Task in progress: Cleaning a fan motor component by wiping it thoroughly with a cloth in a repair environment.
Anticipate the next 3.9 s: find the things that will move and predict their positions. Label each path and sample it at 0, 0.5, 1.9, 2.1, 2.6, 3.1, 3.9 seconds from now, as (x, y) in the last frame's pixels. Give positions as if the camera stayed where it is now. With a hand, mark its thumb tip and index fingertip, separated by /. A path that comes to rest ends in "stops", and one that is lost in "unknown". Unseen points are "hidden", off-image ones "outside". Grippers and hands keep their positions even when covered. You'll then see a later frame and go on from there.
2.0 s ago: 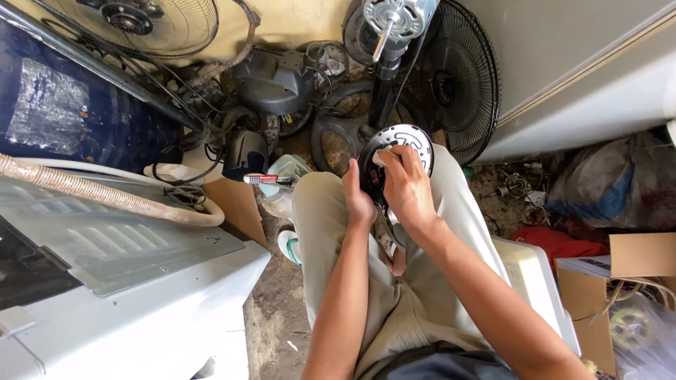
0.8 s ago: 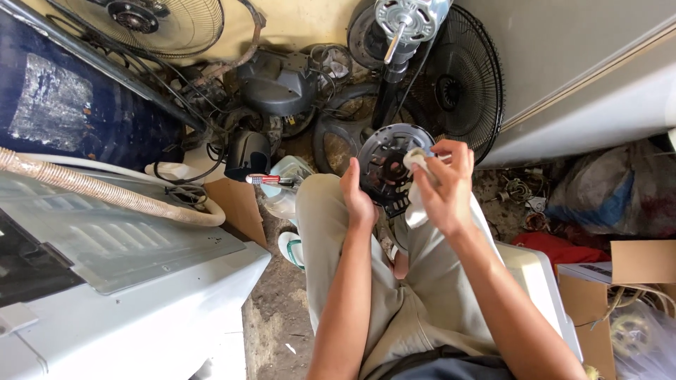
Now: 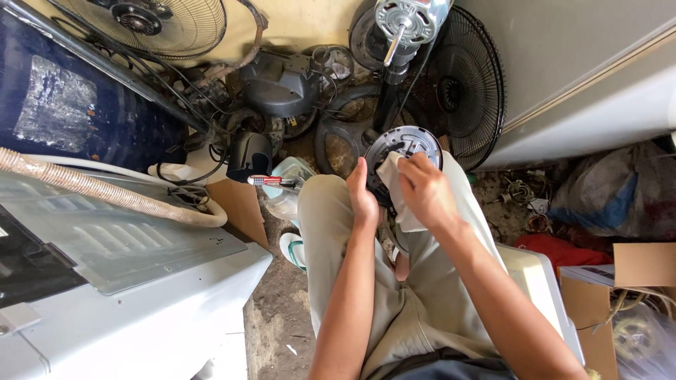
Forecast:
white wiping cloth: (399, 190) (394, 175) (390, 165) (396, 161) (400, 172) (392, 170) (404, 179)
left hand: (358, 161)/(366, 155) (360, 163)/(371, 156) (360, 163)/(375, 160) (361, 160)/(378, 159) (360, 160)/(379, 158) (363, 163)/(380, 164) (364, 162)/(379, 158)
right hand: (401, 171)/(397, 168) (382, 179)/(385, 165) (390, 174)/(387, 155) (397, 169)/(396, 149) (400, 163)/(397, 144) (396, 165)/(391, 145) (404, 157)/(397, 140)

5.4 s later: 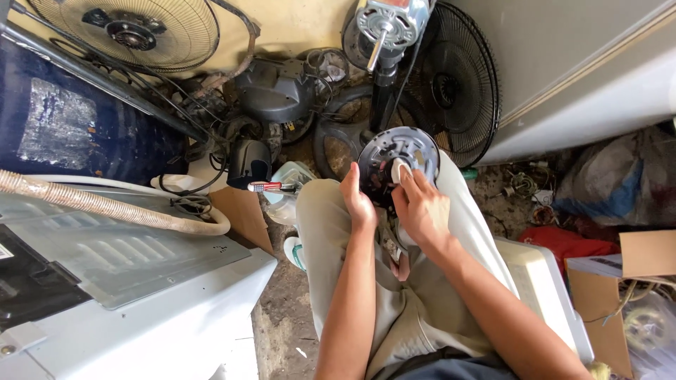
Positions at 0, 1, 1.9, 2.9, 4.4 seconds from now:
right hand: (404, 186)/(399, 168) (399, 172)/(398, 153) (397, 193)/(394, 174) (398, 182)/(396, 161) (410, 195)/(411, 171)

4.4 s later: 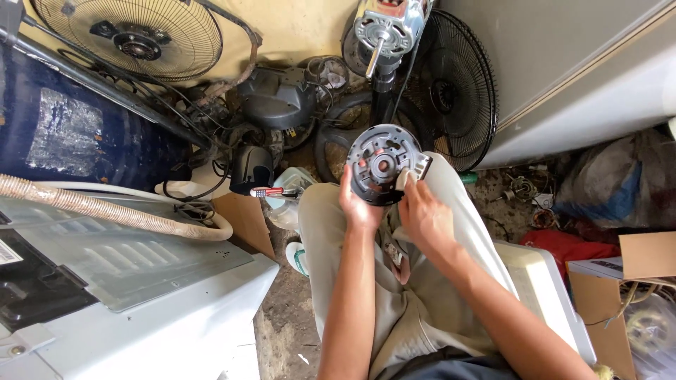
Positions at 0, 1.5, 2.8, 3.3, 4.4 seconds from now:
round black fan motor cover: (384, 165) (379, 164) (387, 169) (391, 170) (395, 180)
white wiping cloth: (405, 184) (413, 170) (416, 182) (418, 175) (404, 193)
left hand: (349, 160)/(363, 157) (351, 163)/(356, 163) (356, 165)/(364, 165) (364, 167)/(362, 158) (364, 173)/(360, 163)
right hand: (407, 196)/(408, 172) (415, 176)/(417, 158) (415, 162)/(415, 149) (418, 163)/(419, 138) (400, 174)/(393, 146)

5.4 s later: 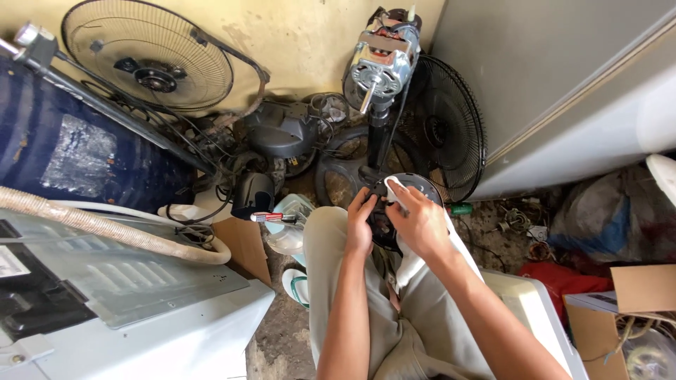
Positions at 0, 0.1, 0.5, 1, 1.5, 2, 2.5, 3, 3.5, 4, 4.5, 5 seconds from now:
round black fan motor cover: (404, 210) (400, 208) (403, 200) (406, 202) (401, 206) (399, 199) (398, 202) (393, 197) stops
white wiping cloth: (406, 232) (406, 234) (397, 229) (398, 229) (398, 230) (391, 228) (392, 223) (390, 217) (388, 223) (387, 233) (393, 233) (394, 227)
left hand: (371, 196)/(371, 183) (371, 199)/(372, 183) (366, 189)/(372, 172) (365, 191)/(374, 174) (354, 191)/(378, 176) (346, 188)/(374, 173) (350, 188)/(372, 175) stops
right hand: (398, 207)/(389, 182) (403, 206)/(395, 182) (390, 206)/(380, 182) (393, 199)/(384, 180) (392, 200)/(385, 186) (382, 212)/(378, 202) (385, 207)/(379, 188) (385, 209)/(383, 182) (383, 205)/(375, 198) (378, 206)/(375, 203) (391, 192)/(387, 186) (398, 191)/(396, 186)

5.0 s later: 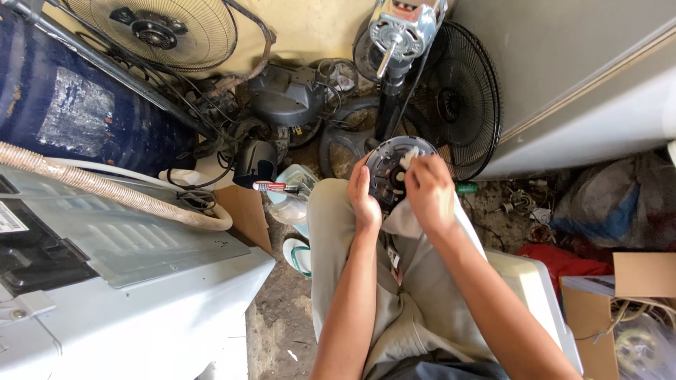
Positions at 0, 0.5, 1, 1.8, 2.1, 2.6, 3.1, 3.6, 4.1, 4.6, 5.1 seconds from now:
round black fan motor cover: (401, 174) (416, 164) (408, 169) (403, 167) (395, 164) (393, 161) (383, 156) (383, 156) (388, 158) (383, 154) (378, 155)
white wiping cloth: (405, 207) (398, 214) (397, 224) (383, 203) (408, 225) (400, 226) (407, 213) (405, 211) (410, 208) (403, 217) (394, 212)
left hand: (362, 168)/(374, 154) (370, 166)/(383, 149) (365, 164)/(377, 148) (359, 165)/(369, 147) (354, 163)/(360, 144) (381, 175)/(370, 163) (372, 168)/(368, 163) (372, 168)/(370, 164) (374, 168)/(372, 164) (367, 165)/(364, 161) (366, 163)/(362, 161)
right hand: (411, 170)/(409, 164) (393, 186)/(389, 179) (399, 213)/(392, 209) (385, 204)/(374, 199) (431, 209)/(427, 207) (406, 210)/(404, 203) (413, 186)/(409, 179) (418, 171)/(413, 167) (424, 166)/(419, 162) (409, 194)/(404, 187) (397, 202)/(392, 197)

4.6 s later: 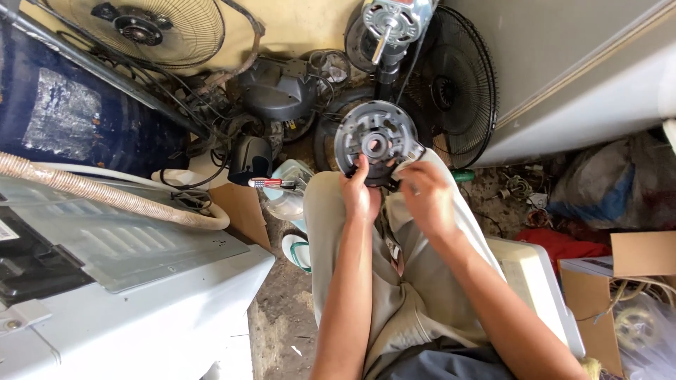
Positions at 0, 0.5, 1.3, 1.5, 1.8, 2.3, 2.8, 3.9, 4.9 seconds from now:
round black fan motor cover: (376, 145) (371, 145) (363, 144) (372, 148) (374, 140) (356, 141) (387, 148) (395, 158) (396, 160)
white wiping cloth: (398, 207) (389, 202) (393, 195) (391, 203) (407, 196) (421, 194) (428, 179) (406, 170) (415, 158)
left hand: (360, 156)/(358, 153) (359, 154)/(355, 152) (343, 155)/(345, 145) (329, 156)/(349, 142) (359, 153)/(343, 140) (344, 153)/(340, 136) (372, 156)/(375, 144) (361, 151)/(379, 173) (364, 151)/(376, 180)
right hand: (404, 184)/(398, 177) (392, 192)/(387, 187) (402, 185)/(391, 175) (397, 191)/(388, 178) (410, 163)/(414, 165) (457, 148)/(441, 153) (461, 138)/(459, 134) (401, 164)/(398, 156) (414, 136)/(410, 135)

